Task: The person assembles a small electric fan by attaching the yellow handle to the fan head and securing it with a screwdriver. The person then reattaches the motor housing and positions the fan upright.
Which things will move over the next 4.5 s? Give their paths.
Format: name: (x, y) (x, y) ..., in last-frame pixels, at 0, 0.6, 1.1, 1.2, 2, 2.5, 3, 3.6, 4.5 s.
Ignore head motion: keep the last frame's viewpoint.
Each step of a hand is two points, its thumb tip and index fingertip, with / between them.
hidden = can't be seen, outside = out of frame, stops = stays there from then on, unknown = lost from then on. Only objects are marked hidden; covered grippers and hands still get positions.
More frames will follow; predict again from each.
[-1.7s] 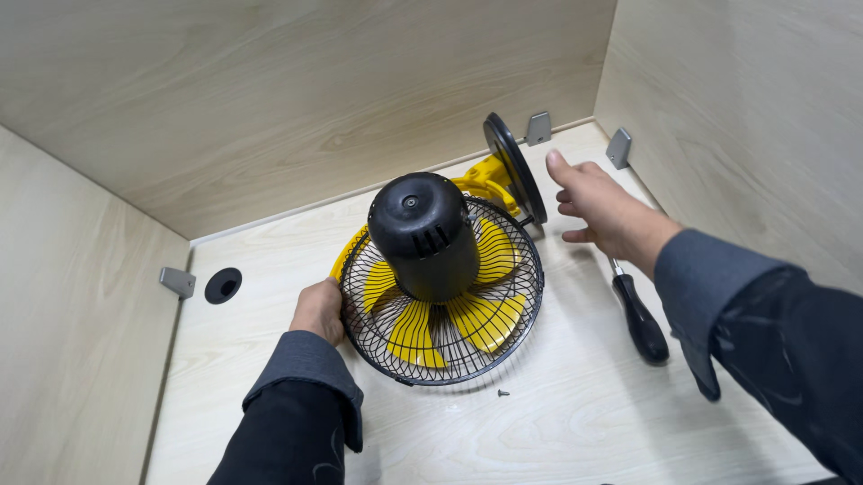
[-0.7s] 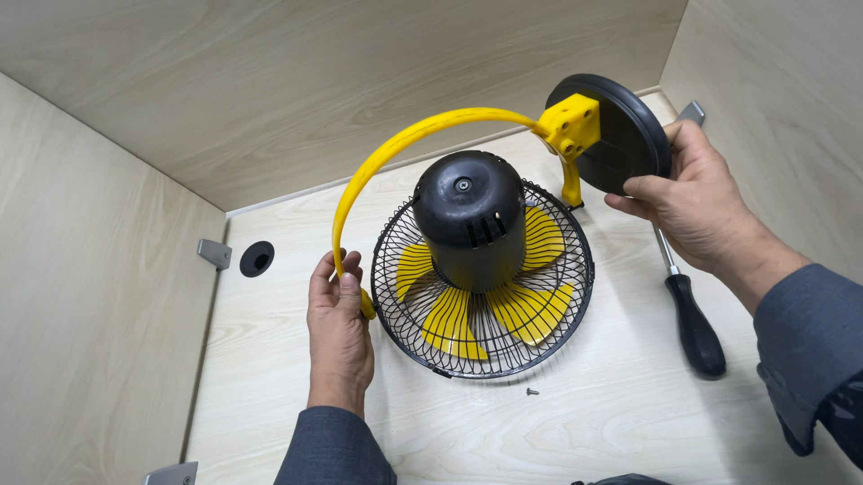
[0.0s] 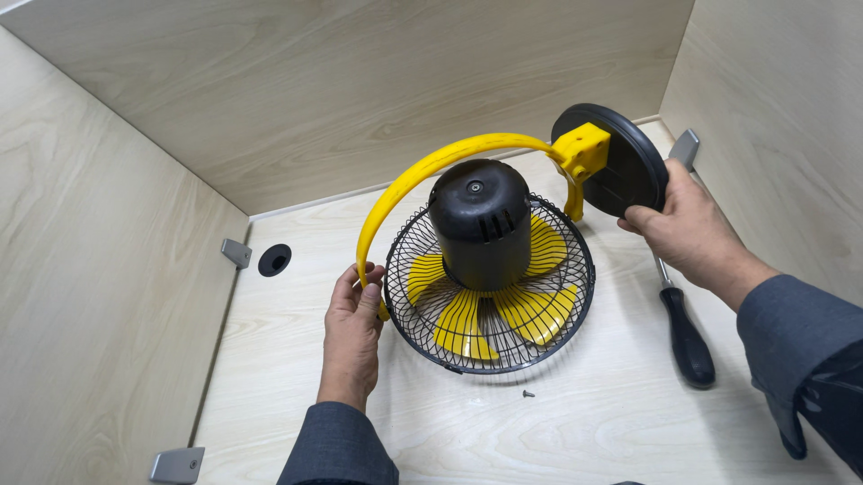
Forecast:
black wire fan cage with yellow blades: (488, 294) (488, 294) (488, 294) (488, 294) (488, 294) (496, 293) (461, 308) (456, 309) (467, 306)
yellow curved handle with round black base: (573, 151) (574, 153) (583, 147) (586, 145) (578, 150) (585, 152) (557, 180) (546, 182) (539, 177)
black cylindrical motor housing: (480, 222) (480, 222) (480, 222) (480, 222) (480, 222) (490, 221) (450, 241) (443, 239) (440, 241)
left hand: (376, 283)/(372, 263) (389, 301)/(381, 277) (390, 302)/(386, 281) (389, 302)/(385, 280) (390, 299)/(390, 281) (392, 298)/(394, 280) (355, 302)/(356, 283) (350, 307)/(348, 287) (348, 308)/(345, 288)
right hand: (632, 214)/(636, 184) (623, 214)/(626, 192) (629, 209)/(632, 181) (627, 211)/(628, 183) (621, 218)/(628, 196) (575, 250)/(577, 252) (533, 273)/(546, 275) (606, 276)/(623, 229) (595, 312)/(601, 310)

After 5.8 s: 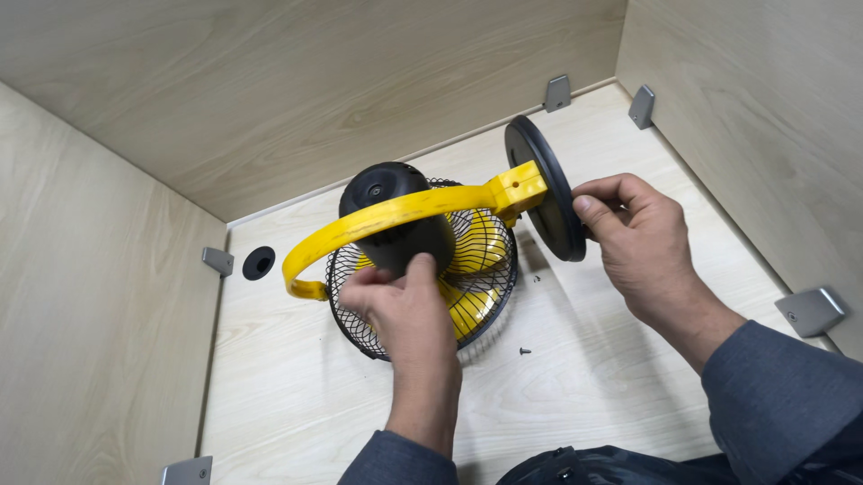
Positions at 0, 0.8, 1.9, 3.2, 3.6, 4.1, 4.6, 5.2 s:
yellow curved handle with round black base: (510, 191) (529, 246) (531, 285) (476, 276) (462, 250) (508, 219) (523, 226) (532, 259)
left hand: (429, 258)/(380, 258) (520, 263)/(513, 252) (520, 306)/(510, 282) (442, 286)/(434, 270) (431, 262)/(418, 234) (437, 214)/(466, 216) (440, 214)/(471, 212) (479, 221)/(495, 223)
right hand: (582, 202)/(574, 199) (607, 258)/(588, 248) (573, 319)/(576, 301) (516, 340)/(508, 299) (542, 302)/(545, 308) (562, 306)/(574, 300) (554, 305)/(573, 289) (534, 353)/(567, 361)

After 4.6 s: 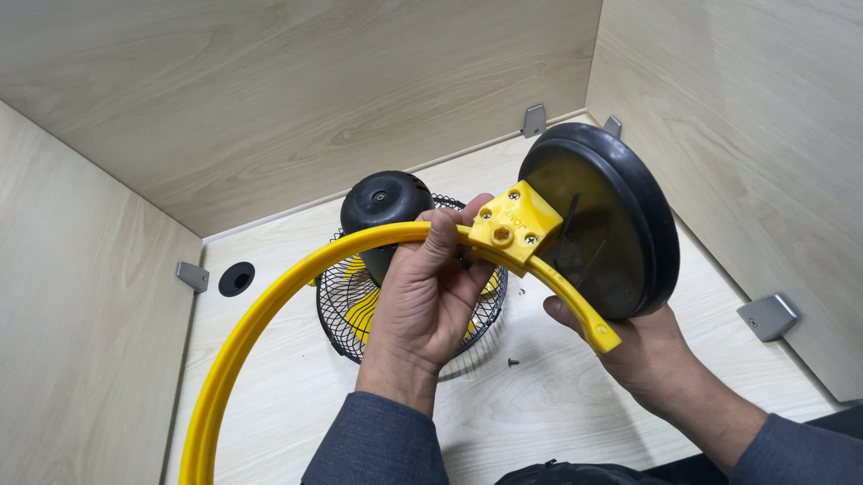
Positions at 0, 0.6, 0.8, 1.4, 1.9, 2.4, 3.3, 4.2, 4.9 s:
yellow curved handle with round black base: (511, 228) (519, 260) (518, 263) (530, 275) (554, 248) (577, 206) (538, 113) (341, 148) (352, 147)
left hand: (436, 214)/(464, 214) (471, 222)/(484, 227) (473, 227)/(489, 234) (502, 236)/(501, 245) (495, 253)/(497, 246) (329, 232)/(356, 231) (231, 261)/(252, 234) (260, 309)/(269, 286) (262, 318)/(271, 295)
right hand: (541, 303)/(557, 289) (523, 351)/(554, 360) (526, 351)/(557, 367) (557, 339)/(562, 349) (571, 322)/(568, 325) (565, 274)/(574, 290) (552, 187)/(546, 192) (447, 206)/(473, 103) (450, 210)/(478, 112)

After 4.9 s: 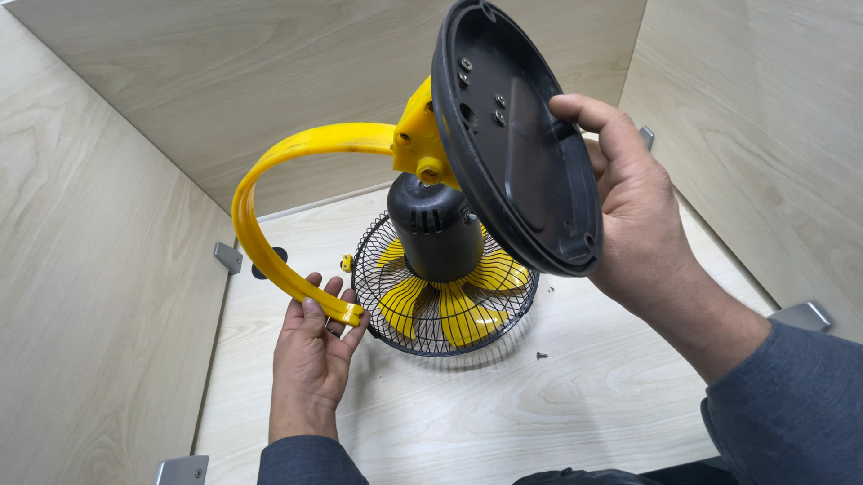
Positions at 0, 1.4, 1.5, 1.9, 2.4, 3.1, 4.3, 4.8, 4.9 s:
yellow curved handle with round black base: (421, 139) (558, 96) (566, 94) (556, 106) (574, 161) (553, 198) (560, 205) stops
left hand: (311, 300)/(318, 279) (302, 266)/(316, 251) (302, 263)/(316, 248) (294, 255)/(311, 244) (333, 249)/(336, 230) (336, 250)/(332, 228) (348, 238)/(348, 214) (346, 261)/(354, 239) (349, 260)/(357, 240)
right hand: (522, 199)/(556, 109) (612, 217)/(594, 168) (616, 219)/(598, 175) (608, 221)/(575, 176) (585, 230)/(580, 230) (553, 261)/(575, 262) (559, 267)/(568, 269) stops

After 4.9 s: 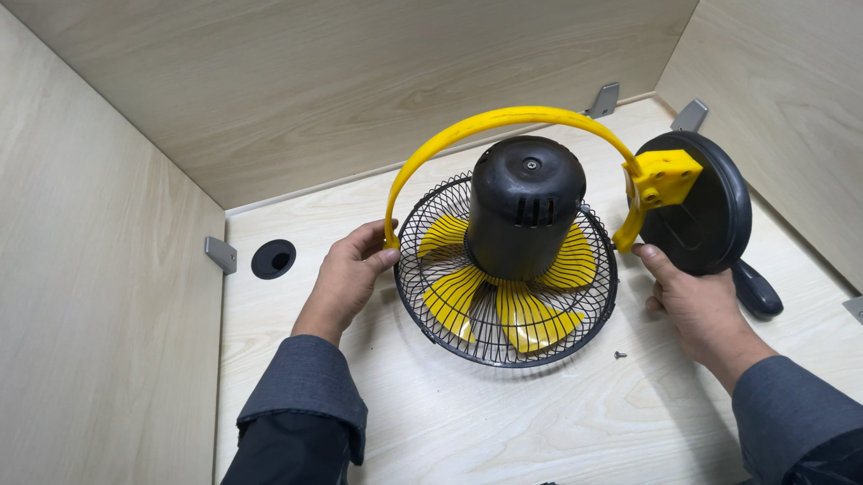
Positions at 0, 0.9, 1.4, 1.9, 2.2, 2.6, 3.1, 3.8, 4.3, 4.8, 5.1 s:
black wire fan cage with yellow blades: (506, 282) (506, 282) (506, 282) (506, 282) (506, 282) (510, 282) (508, 279) (510, 281) (498, 277) (504, 260) (531, 221)
yellow curved handle with round black base: (658, 179) (649, 177) (649, 176) (648, 177) (646, 174) (646, 171) (644, 171) (649, 179) (630, 180) (634, 206) (653, 199)
black cylindrical motor housing: (525, 206) (525, 206) (525, 206) (525, 206) (525, 206) (521, 206) (519, 206) (523, 211) (549, 201) (595, 172) (602, 167)
left hand: (392, 253)/(397, 228) (384, 252)/(394, 235) (389, 264)/(394, 236) (391, 259)/(392, 234) (392, 262)/(395, 241) (393, 259)/(397, 242) (390, 259)/(395, 240) (394, 264)/(395, 243) (382, 248)/(382, 226) (417, 176)/(390, 153) (468, 113)/(442, 109)
right hand: (638, 251)/(641, 251) (635, 250)/(652, 250) (632, 249)/(650, 250) (633, 251)/(646, 256) (630, 251)/(644, 256) (630, 247)/(621, 258) (627, 244)/(619, 256) (624, 246)/(615, 265) (600, 254)/(589, 258) (576, 266)/(569, 280) (579, 281)/(566, 290)

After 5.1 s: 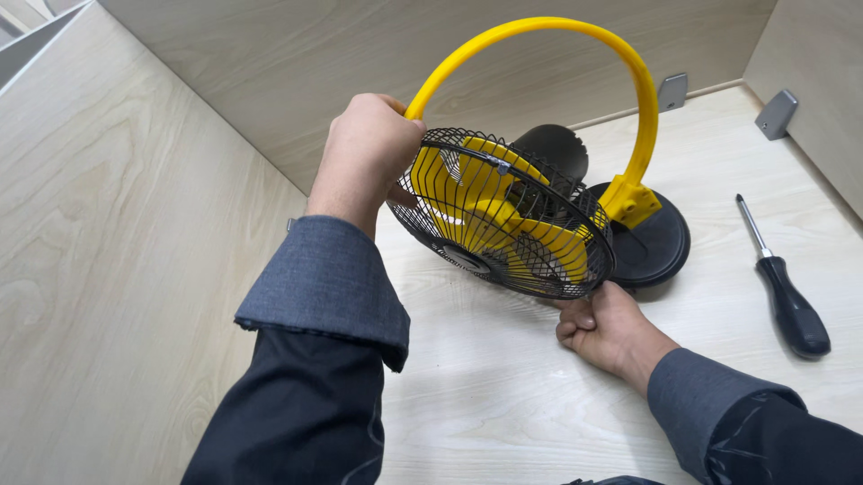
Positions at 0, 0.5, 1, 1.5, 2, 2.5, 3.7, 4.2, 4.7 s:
black wire fan cage with yellow blades: (496, 216) (513, 217) (524, 229) (512, 220) (436, 240) (408, 263) (416, 299) (421, 302) (417, 306)
yellow curved handle with round black base: (627, 201) (648, 190) (656, 215) (773, 236) stops
black cylindrical motor housing: (546, 168) (561, 195) (564, 182) (564, 180) (520, 206) (520, 206) (518, 202) (519, 198) (522, 187)
left hand: (418, 126)/(410, 121) (436, 116)/(418, 124) (452, 112)/(444, 106) (458, 187)/(420, 186) (354, 241)/(384, 232) (353, 264)/(380, 256) (347, 301)/(371, 280) (346, 294)/(371, 271) (349, 324)/(376, 296)
right hand: (581, 280)/(563, 287) (605, 299)/(601, 269) (571, 274)/(587, 264) (552, 269)/(578, 233) (478, 333)/(508, 246) (468, 340)/(478, 265) (501, 233)/(567, 159) (507, 226)/(568, 155) (526, 185)/(580, 168)

